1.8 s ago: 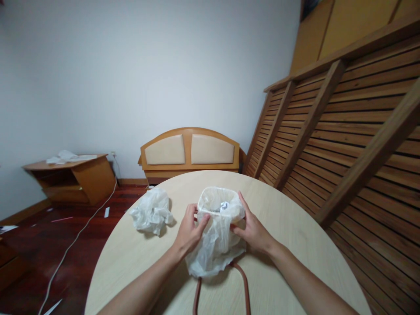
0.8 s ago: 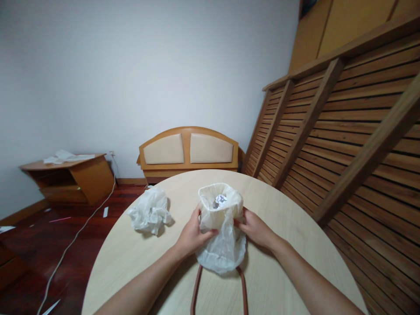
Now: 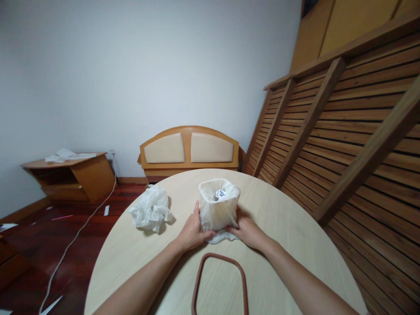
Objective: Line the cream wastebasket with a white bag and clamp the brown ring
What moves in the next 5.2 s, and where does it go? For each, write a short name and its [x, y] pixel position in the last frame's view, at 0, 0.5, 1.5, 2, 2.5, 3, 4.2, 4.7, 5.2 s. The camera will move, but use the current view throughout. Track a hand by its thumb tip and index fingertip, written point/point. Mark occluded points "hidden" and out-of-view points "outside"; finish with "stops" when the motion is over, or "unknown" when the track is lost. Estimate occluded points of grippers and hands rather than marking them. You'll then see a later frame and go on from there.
cream wastebasket: [219, 208] [218, 208] [218, 208] [216, 216] [215, 219] [214, 223] [210, 225] stops
white plastic liner bag: [219, 213] [219, 214] [218, 212] [219, 229] [217, 233] [216, 236] [211, 241] stops
brown square ring: [220, 290] [220, 290] [222, 273] [216, 252] [215, 252] [215, 253] [208, 200] [212, 199] [211, 201]
left hand: [213, 233]/[198, 199] [203, 221]/[194, 202] [215, 231]/[218, 229] [206, 217]/[209, 216] [202, 215]/[204, 215] [201, 217]/[204, 216] [187, 206]/[187, 205] [190, 200]/[192, 200] [191, 198]/[193, 201]
right hand: [227, 228]/[226, 205] [234, 236]/[231, 211] [231, 210]/[230, 193] [233, 214]/[227, 212] [230, 225]/[230, 226] [225, 228]/[222, 204] [224, 239]/[235, 195] [225, 225]/[234, 191] [221, 221]/[228, 197]

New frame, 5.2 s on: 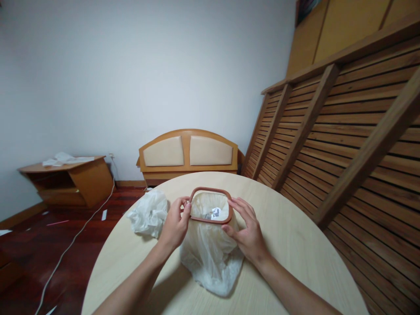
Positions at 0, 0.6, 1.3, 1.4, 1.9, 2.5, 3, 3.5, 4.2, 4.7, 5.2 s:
cream wastebasket: [210, 230] [211, 230] [211, 230] [211, 230] [212, 231] [214, 232] [215, 227] [199, 199] [170, 187] stops
white plastic liner bag: [211, 247] [212, 246] [212, 247] [212, 247] [212, 248] [215, 247] [216, 243] [204, 205] [172, 190] stops
brown square ring: [211, 206] [212, 207] [212, 208] [212, 208] [212, 210] [214, 210] [216, 207] [198, 182] [169, 173] stops
left hand: [190, 202]/[192, 206] [192, 206]/[196, 193] [193, 211]/[198, 196] [191, 212]/[197, 195] [193, 217]/[199, 205] [200, 222]/[201, 214] [206, 226]/[204, 209] [203, 199]/[199, 190] [202, 207]/[201, 190] [214, 232]/[216, 219] [213, 234]/[216, 222]
right hand: [221, 226]/[227, 201] [221, 225]/[225, 205] [224, 227]/[222, 218] [224, 228]/[223, 219] [225, 221]/[226, 221] [227, 222]/[226, 223] [227, 224]/[223, 207] [234, 216]/[232, 201] [231, 221]/[229, 215] [219, 228]/[218, 216] [220, 228]/[217, 217]

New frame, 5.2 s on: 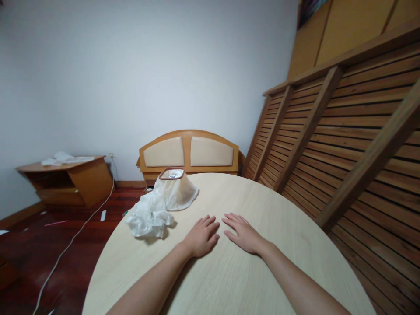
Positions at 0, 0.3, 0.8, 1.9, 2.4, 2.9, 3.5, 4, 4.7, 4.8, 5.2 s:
cream wastebasket: [173, 188] [173, 188] [173, 188] [177, 189] [179, 190] [212, 205] [228, 217] [224, 217] [223, 220] stops
white plastic liner bag: [176, 192] [176, 192] [176, 192] [185, 193] [188, 193] [217, 213] [228, 218] [224, 222] [223, 225] stops
brown square ring: [172, 174] [172, 174] [172, 174] [173, 174] [176, 176] [210, 188] [231, 212] [225, 205] [226, 209] [226, 209] [228, 211]
left hand: [217, 237]/[220, 225] [218, 237]/[220, 224] [218, 236]/[220, 224] [188, 185]/[188, 179] [182, 182]/[184, 181] [211, 204]/[215, 202] [220, 231]/[227, 230] [215, 225]/[222, 222] [222, 231]/[204, 197] [221, 231]/[204, 197] [224, 235]/[205, 200]

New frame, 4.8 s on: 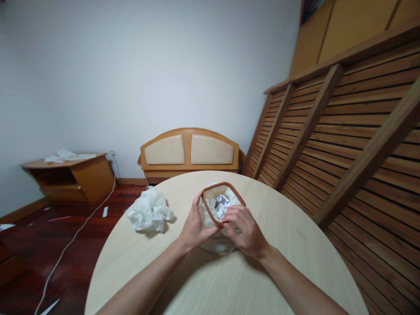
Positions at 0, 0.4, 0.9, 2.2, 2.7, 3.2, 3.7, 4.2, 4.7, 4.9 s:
white plastic liner bag: [219, 218] [217, 216] [214, 215] [212, 213] [211, 213] [212, 213] [213, 214] [213, 213] [212, 213] [213, 208]
brown square ring: [223, 204] [225, 206] [226, 206] [225, 206] [225, 206] [227, 208] [227, 208] [227, 209] [227, 208] [234, 216]
left hand: [218, 225]/[202, 192] [221, 228]/[203, 195] [225, 229]/[206, 198] [222, 227]/[205, 197] [222, 228]/[205, 198] [224, 230]/[207, 200] [224, 230]/[209, 200] [223, 229]/[209, 200] [224, 231]/[210, 201] [230, 241]/[219, 208]
right hand: [225, 223]/[222, 223] [221, 226]/[220, 226] [221, 226]/[221, 226] [225, 221]/[227, 227] [222, 226]/[225, 220] [221, 225]/[227, 199] [223, 225]/[228, 199] [222, 225]/[230, 199] [220, 225]/[227, 202] [222, 224]/[234, 193]

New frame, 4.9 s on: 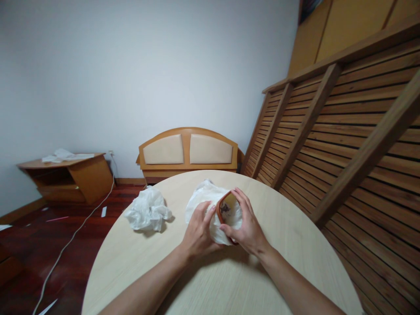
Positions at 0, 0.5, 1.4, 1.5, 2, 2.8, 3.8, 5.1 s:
cream wastebasket: [216, 213] [216, 215] [217, 214] [217, 215] [210, 212] [204, 208] stops
brown square ring: [230, 215] [233, 223] [238, 220] [239, 222] [235, 225] [233, 228] [229, 227] [244, 195]
left hand: [227, 240]/[215, 207] [233, 249]/[221, 213] [229, 243]/[217, 209] [228, 242]/[216, 208] [216, 222]/[194, 192] [211, 214]/[182, 188] [216, 217]/[218, 216] [202, 206]/[205, 199]
right hand: [219, 223]/[231, 192] [221, 223]/[228, 199] [225, 219]/[234, 194] [225, 220]/[233, 193] [222, 223]/[228, 196] [219, 226]/[223, 200] [216, 231]/[223, 199] [259, 190]/[259, 192]

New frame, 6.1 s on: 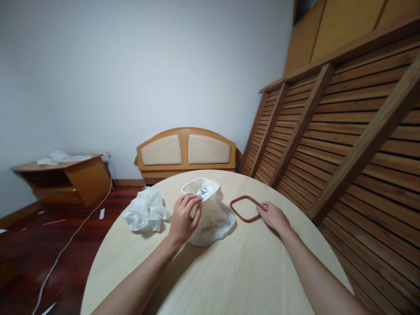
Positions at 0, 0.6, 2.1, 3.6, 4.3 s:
white plastic liner bag: [209, 214] [209, 214] [209, 214] [206, 201] [207, 202]
brown square ring: [247, 208] [247, 208] [264, 194] stops
left hand: [199, 206]/[203, 200] [199, 206]/[203, 200] [199, 205]/[203, 199] [211, 223]/[212, 222] [187, 202]/[189, 201]
right hand: [257, 207]/[260, 206] [241, 219]/[236, 215] [245, 207]/[250, 198] [226, 216]/[225, 218] [233, 208]/[231, 209]

